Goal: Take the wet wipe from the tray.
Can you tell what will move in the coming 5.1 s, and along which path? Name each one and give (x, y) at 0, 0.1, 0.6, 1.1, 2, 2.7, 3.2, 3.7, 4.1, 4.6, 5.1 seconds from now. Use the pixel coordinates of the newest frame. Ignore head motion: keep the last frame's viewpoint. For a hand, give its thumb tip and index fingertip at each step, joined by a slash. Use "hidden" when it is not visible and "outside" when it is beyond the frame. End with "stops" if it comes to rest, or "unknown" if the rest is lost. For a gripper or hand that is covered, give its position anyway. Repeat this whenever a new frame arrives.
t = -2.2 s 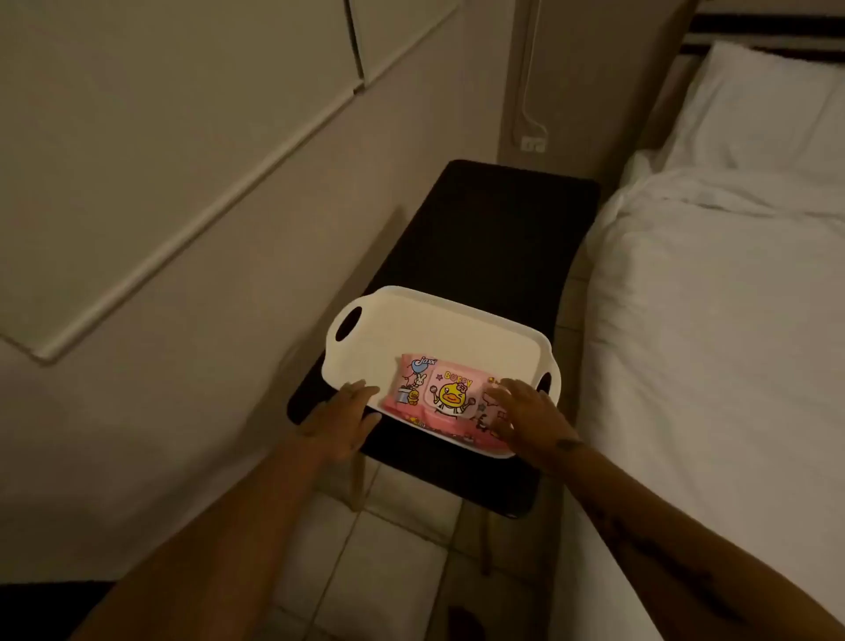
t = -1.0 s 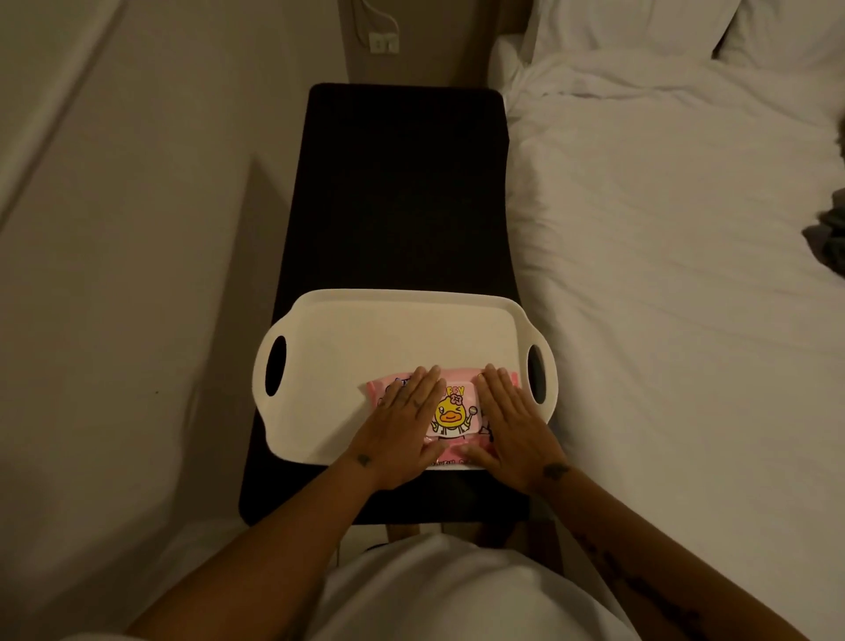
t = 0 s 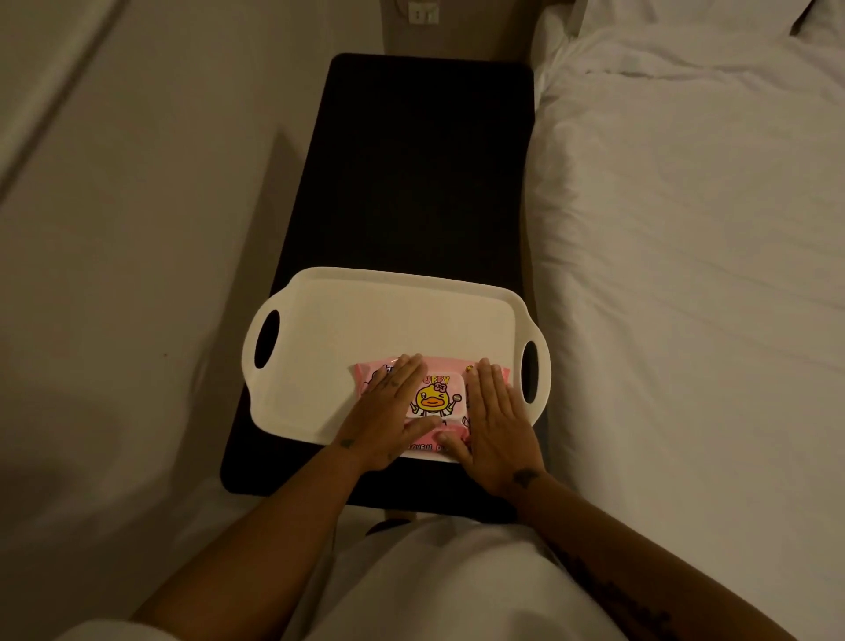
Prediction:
left hand: (443, 417)/(425, 355) (443, 416)/(425, 354) (435, 399)/(422, 354) (424, 371)/(416, 319) (447, 406)/(453, 379) (441, 394)/(434, 380) (409, 393)/(415, 363) (422, 417)/(397, 385) (423, 420)/(397, 373) (422, 420)/(394, 375) (431, 442)/(411, 369)
right hand: (438, 418)/(475, 373) (438, 417)/(474, 372) (440, 436)/(470, 368) (436, 411)/(461, 342) (451, 432)/(472, 385) (447, 429)/(472, 383) (429, 425)/(448, 380) (423, 402)/(427, 387) (431, 401)/(430, 380) (440, 425)/(433, 392) (478, 416)/(466, 387)

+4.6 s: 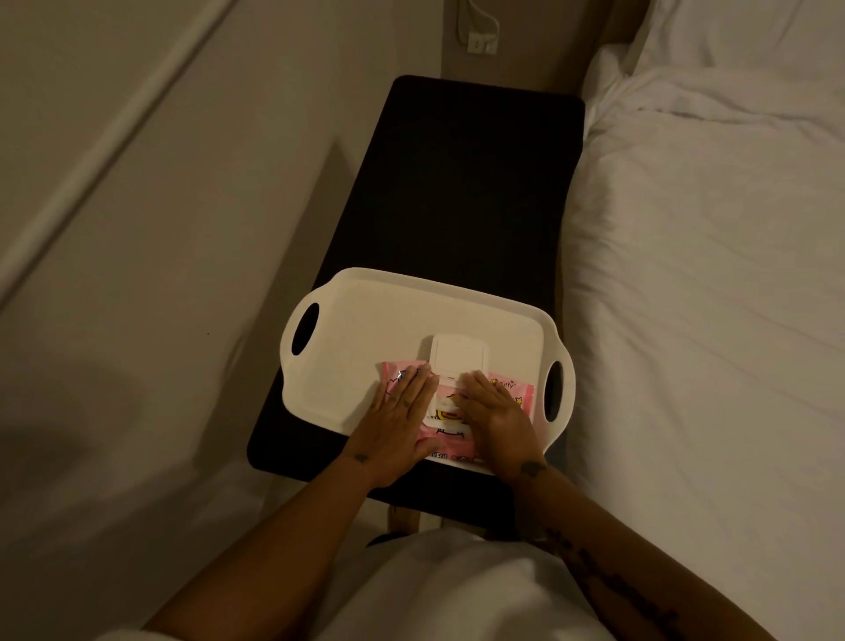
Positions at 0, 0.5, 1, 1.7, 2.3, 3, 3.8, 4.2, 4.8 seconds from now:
white wet wipe: (453, 402) (465, 402) (477, 402) (486, 386) (444, 385) (409, 388) (395, 396) (398, 395) (411, 394)
left hand: (443, 423)/(420, 377) (451, 443)/(438, 372) (443, 430)/(423, 355) (463, 455)/(457, 391) (439, 388)/(431, 362) (385, 390)/(384, 373) (374, 399)/(367, 380) (380, 392)/(376, 378) (390, 391)/(392, 382)
right hand: (459, 432)/(457, 398) (497, 427)/(490, 397) (500, 416)/(506, 390) (507, 393)/(511, 386) (463, 415)/(462, 389) (450, 357)/(453, 320) (447, 434)/(445, 417) (445, 439)/(446, 416) (449, 404)/(445, 387)

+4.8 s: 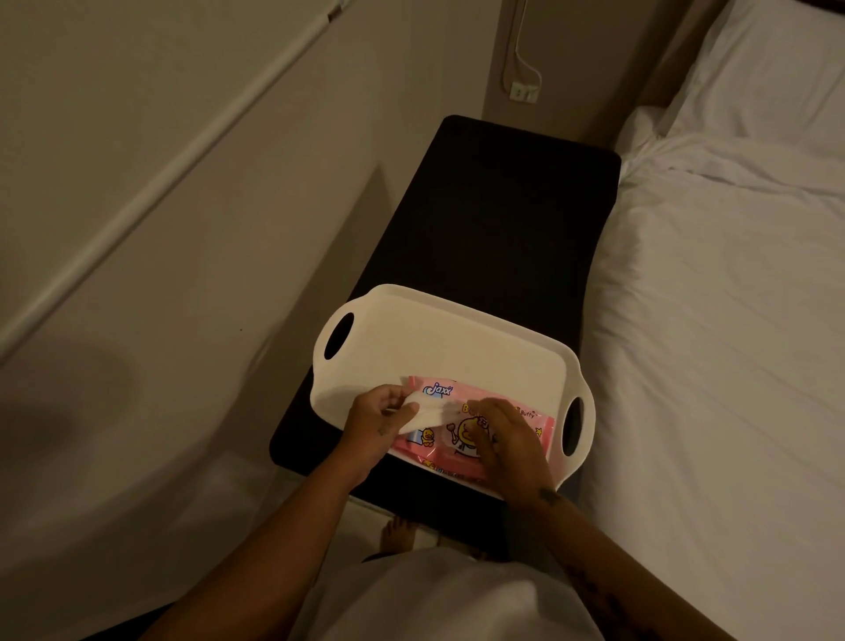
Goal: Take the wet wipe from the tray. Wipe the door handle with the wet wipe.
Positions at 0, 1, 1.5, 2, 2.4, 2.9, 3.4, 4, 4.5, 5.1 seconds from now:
white wet wipe: (434, 411) (452, 404) (441, 408) (427, 398) (383, 486) outside hidden hidden hidden hidden
left hand: (415, 405)/(418, 396) (430, 396)/(441, 368) (425, 396)/(434, 377) (398, 391)/(397, 389) (344, 458)/(349, 454) outside unknown
right hand: (471, 425)/(468, 408) (462, 394)/(463, 378) (452, 381)/(453, 387) (446, 365)/(442, 371) (388, 429)/(371, 406) outside unknown

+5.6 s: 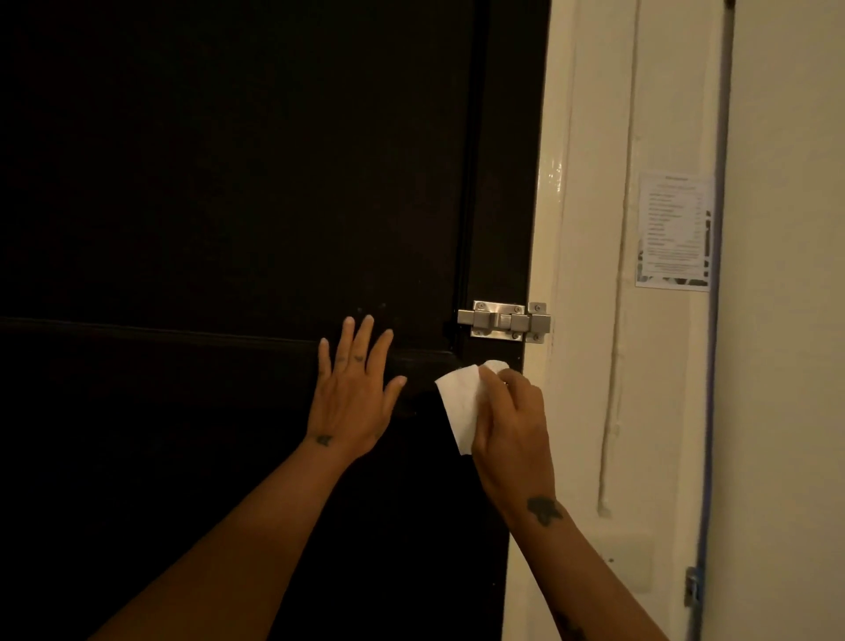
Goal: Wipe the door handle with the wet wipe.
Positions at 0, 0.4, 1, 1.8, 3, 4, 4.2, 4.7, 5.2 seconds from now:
white wet wipe: (466, 400) (457, 386) (464, 381) (475, 378) (459, 378) (482, 374) (468, 377) (467, 386) (476, 390)
left hand: (401, 369)/(386, 320) (407, 333)/(382, 280) (409, 336)/(379, 284) stops
right hand: (459, 402)/(482, 381) (444, 393)/(465, 372) (443, 386)/(455, 376) (445, 430)/(449, 395) (447, 386)/(450, 383) (478, 391)/(473, 352) (459, 398)/(454, 358) (457, 410)/(450, 372) (455, 425)/(455, 386)

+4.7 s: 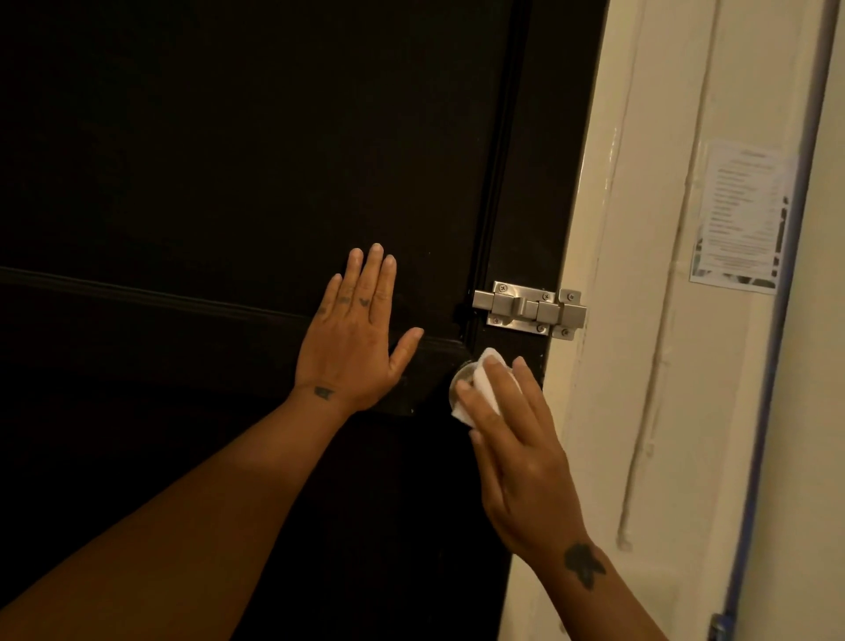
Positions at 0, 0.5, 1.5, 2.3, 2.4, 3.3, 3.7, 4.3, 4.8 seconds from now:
white wet wipe: (483, 386) (493, 393) (512, 431) (478, 376) (483, 374) (516, 390) (476, 458) (492, 442) (483, 437)
right hand: (468, 417)/(462, 366) (464, 435)/(466, 385) (471, 486)/(477, 433) (450, 401)/(455, 367) (474, 396)/(470, 364) (517, 429)/(520, 372) (458, 499)/(466, 449) (470, 478)/(480, 439) (471, 445)/(477, 426)

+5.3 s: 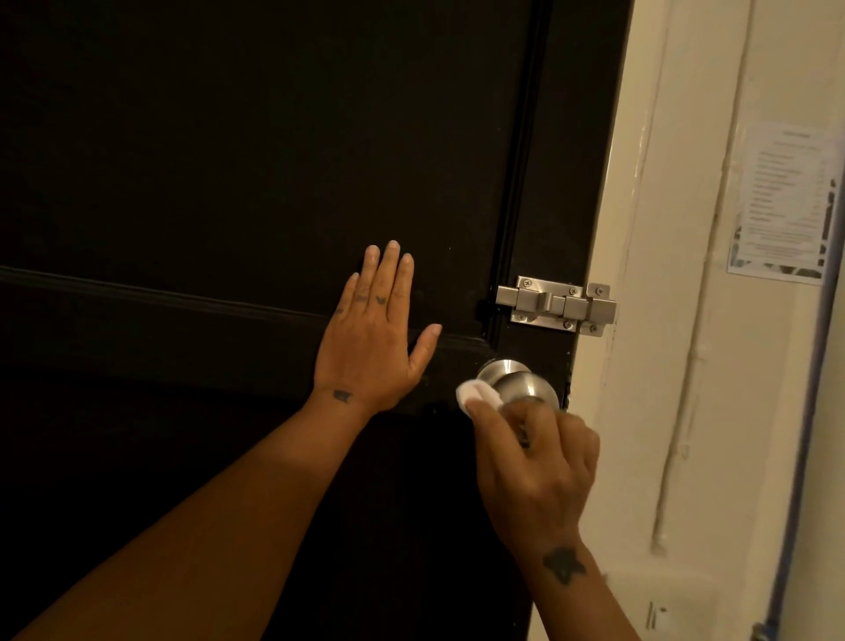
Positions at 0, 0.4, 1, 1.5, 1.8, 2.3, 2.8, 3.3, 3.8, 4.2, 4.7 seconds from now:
white wet wipe: (479, 397) (565, 349) (526, 357) (550, 363) (573, 358) (559, 399) (557, 431) (538, 468) (513, 379) (489, 407) (566, 409)
left hand: (435, 319)/(399, 250) (430, 321)/(409, 262) stops
right hand: (475, 403)/(483, 388) (572, 350)/(572, 341) (539, 368)/(528, 349) (551, 400)/(534, 364) (581, 380)/(566, 346) (558, 421)/(559, 375) (551, 441)/(558, 397) (528, 480)/(531, 430) (516, 408)/(508, 370) (462, 444)/(465, 409) (578, 432)/(564, 399)

